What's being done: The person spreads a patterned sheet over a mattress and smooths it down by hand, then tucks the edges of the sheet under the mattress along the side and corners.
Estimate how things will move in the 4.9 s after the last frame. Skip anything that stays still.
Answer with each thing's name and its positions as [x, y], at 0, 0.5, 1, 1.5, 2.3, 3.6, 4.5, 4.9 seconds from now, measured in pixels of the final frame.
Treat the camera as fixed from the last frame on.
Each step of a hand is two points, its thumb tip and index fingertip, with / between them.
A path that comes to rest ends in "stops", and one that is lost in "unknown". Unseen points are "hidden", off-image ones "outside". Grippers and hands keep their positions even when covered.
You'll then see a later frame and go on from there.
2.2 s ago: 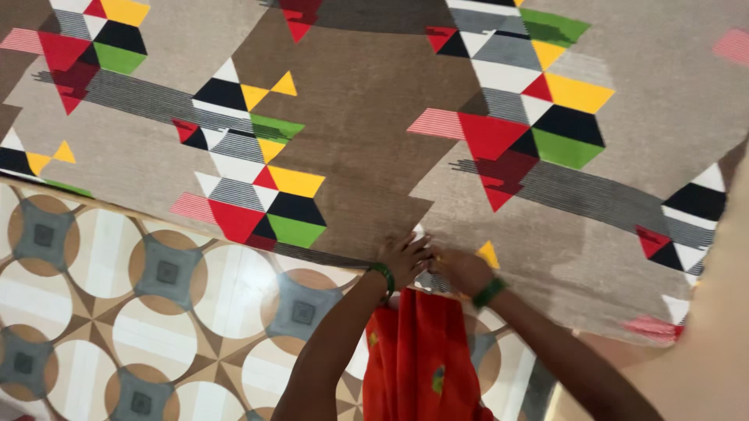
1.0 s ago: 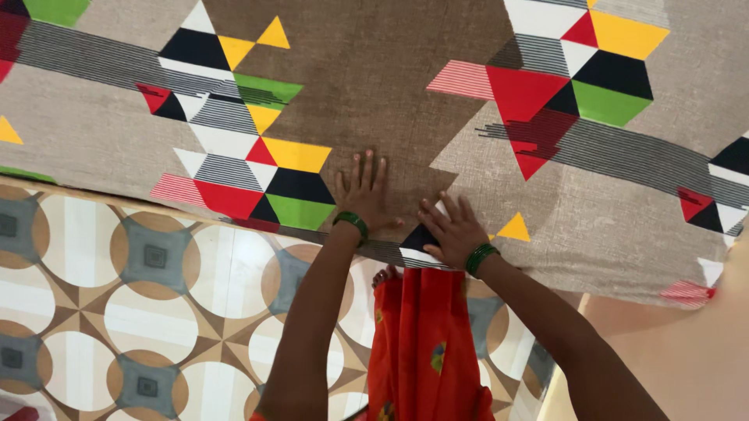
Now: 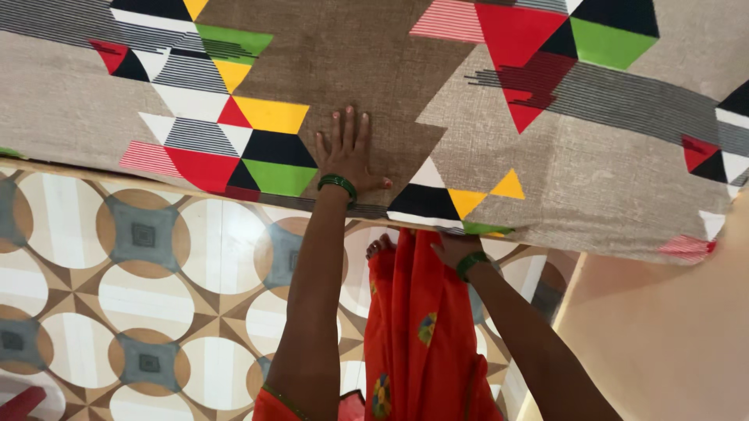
geometric patterned bed sheet: [380, 105] [392, 98] [409, 106] [416, 95] [424, 105] [434, 101] stops
left hand: [390, 186]/[364, 113] [392, 183]/[365, 128] [477, 234]/[492, 192] [459, 227]/[498, 202] [478, 242]/[501, 202] [465, 216]/[494, 197] stops
right hand: [434, 245]/[439, 224] [440, 256]/[437, 234] [488, 220]/[497, 187] [488, 232]/[499, 200] [501, 260]/[498, 229] [527, 247]/[543, 230] [541, 252]/[574, 235] [546, 253]/[567, 239]

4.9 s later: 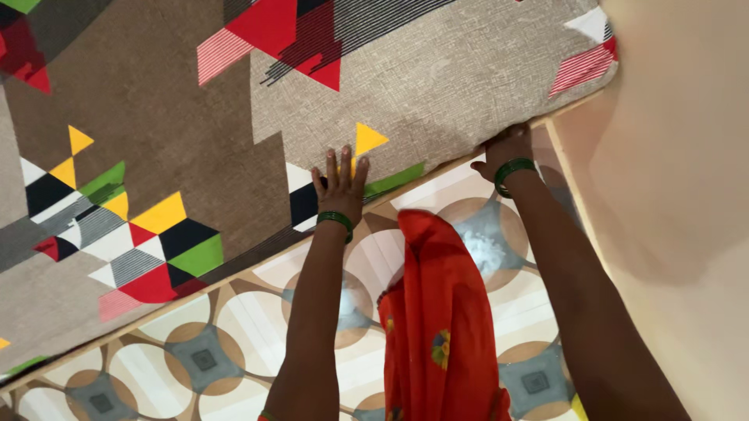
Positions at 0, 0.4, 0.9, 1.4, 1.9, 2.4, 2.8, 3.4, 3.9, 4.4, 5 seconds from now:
geometric patterned bed sheet: [252, 123] [263, 116] [270, 114] [281, 120] [293, 113] [319, 102] [316, 99] [296, 120] [280, 137] [273, 139] [271, 153]
left hand: [351, 191]/[364, 157] [352, 191]/[364, 158] [354, 190]/[363, 159] [355, 191]/[363, 158] [477, 175]/[474, 118] [470, 135]/[486, 108] [472, 133]/[487, 108] [465, 141]/[488, 108] [367, 180]/[367, 135] [350, 165]/[364, 136] [359, 172]/[363, 140]
right hand: [473, 167]/[489, 140] [553, 120]/[553, 116] [578, 94]/[575, 96] [590, 107]/[596, 106] [511, 146]/[510, 88] [494, 116]/[489, 97] [496, 112]/[490, 91] [505, 101]/[479, 73] [498, 95]/[484, 77] [453, 170]/[424, 118] [389, 154]/[373, 139]

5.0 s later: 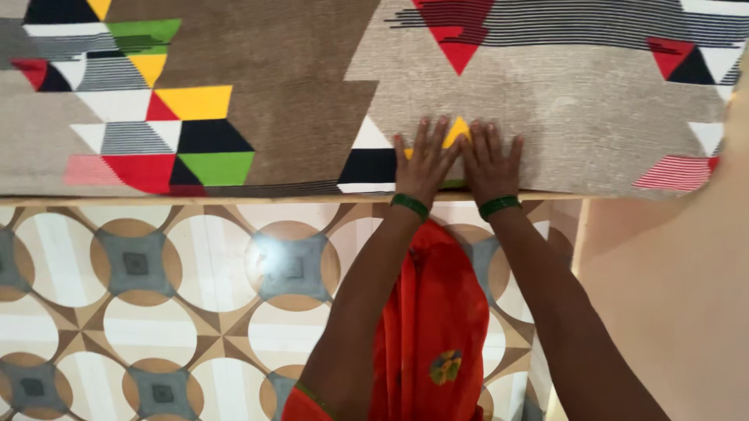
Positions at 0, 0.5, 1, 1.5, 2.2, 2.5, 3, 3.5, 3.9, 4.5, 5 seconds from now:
geometric patterned bed sheet: [357, 96] [336, 107] [332, 103] [320, 110] [278, 94] [269, 92] [252, 84] [249, 84] [239, 76] [224, 72] [220, 34]
left hand: [432, 161]/[462, 134] [342, 165]/[371, 133] [344, 156]/[371, 133] [356, 160]/[362, 137] [310, 127]/[270, 105] [274, 98]/[221, 93] [214, 137]/[172, 161] [184, 117]/[139, 132] [181, 123]/[135, 138] [186, 124]/[137, 137] [186, 127]/[139, 138]
right hand: [468, 158]/[464, 137] [470, 159]/[465, 141] [415, 186]/[418, 129] [351, 155]/[350, 111] [353, 155]/[359, 112] [366, 158]/[361, 115] [362, 154]/[362, 114] [366, 158]/[358, 115] [350, 157]/[349, 112] [208, 76]/[198, 31] [214, 130]/[196, 91]

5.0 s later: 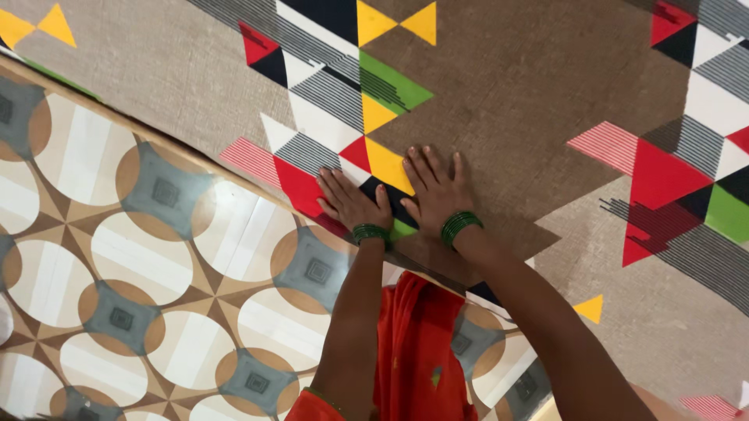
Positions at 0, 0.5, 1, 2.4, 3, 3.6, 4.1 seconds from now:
geometric patterned bed sheet: [468, 134] [433, 126] [370, 93] [362, 78] [355, 71] [309, 56] [291, 42]
left hand: [380, 184]/[332, 171] [381, 182]/[331, 168] [367, 231]/[337, 193] [324, 197]/[348, 156] [325, 196]/[348, 157] [319, 195]/[338, 150] [299, 75]/[318, 27]
right hand: [406, 202]/[408, 160] [403, 202]/[408, 161] [401, 201]/[406, 161] [402, 198]/[408, 162] [401, 85]/[421, 47] [337, 148]/[344, 111] [310, 172]/[319, 137]

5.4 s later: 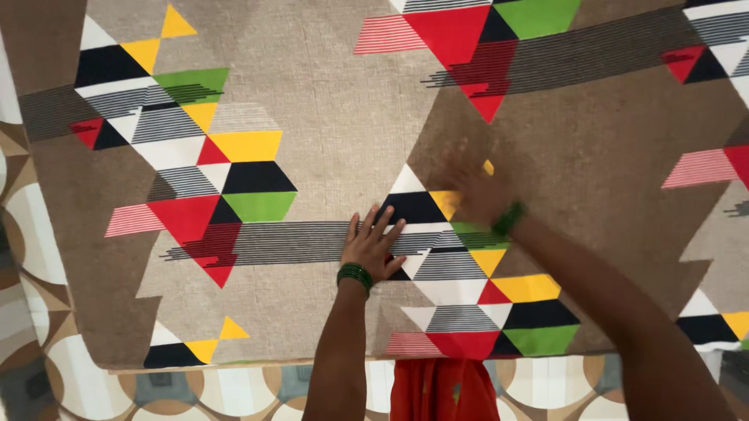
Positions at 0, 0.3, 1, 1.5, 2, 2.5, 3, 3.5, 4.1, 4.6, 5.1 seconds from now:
geometric patterned bed sheet: [392, 175] [385, 164] [377, 156] [370, 159] [372, 163] [369, 173] [362, 175] [355, 157] [345, 153] [337, 168] [325, 179]
left hand: [403, 260]/[402, 221] [402, 261]/[400, 223] [403, 258]/[401, 222] [402, 259]/[402, 223] [403, 259]/[403, 224] [403, 259]/[402, 223] [402, 259]/[400, 223] [385, 216]/[366, 181] [324, 96]/[279, 62] [266, 146]/[222, 127] [215, 203]/[169, 198]
right hand: [450, 209]/[440, 173] [453, 70]/[471, 27] [377, 174]/[358, 138] [371, 39]/outside [325, 153]/[311, 120] [369, 148]/[364, 111] [368, 159]/[369, 121] stops

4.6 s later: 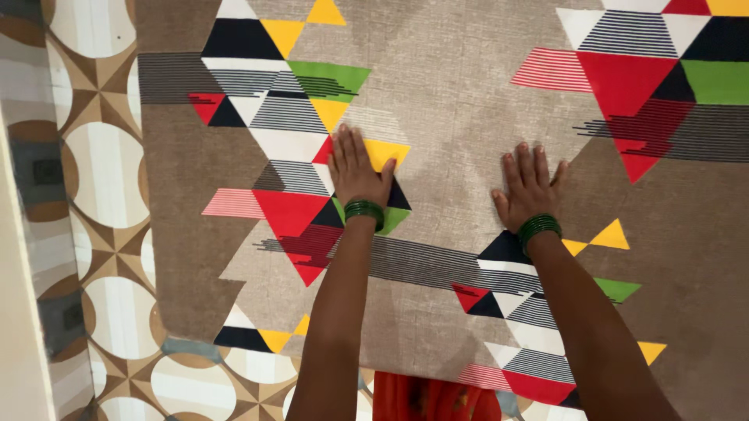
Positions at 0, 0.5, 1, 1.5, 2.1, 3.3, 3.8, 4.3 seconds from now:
geometric patterned bed sheet: [462, 196] [447, 205] [443, 220] [431, 228] [410, 239] [399, 240] [398, 242] [398, 246]
left hand: [393, 158]/[351, 129] [325, 204]/[280, 190] stops
right hand: [495, 191]/[509, 154] [496, 192]/[510, 155] [495, 193]/[509, 156] [467, 211]/[483, 172] [363, 288]/[365, 252] [344, 325]/[335, 292] [411, 273]/[417, 241] [367, 319]/[366, 287]

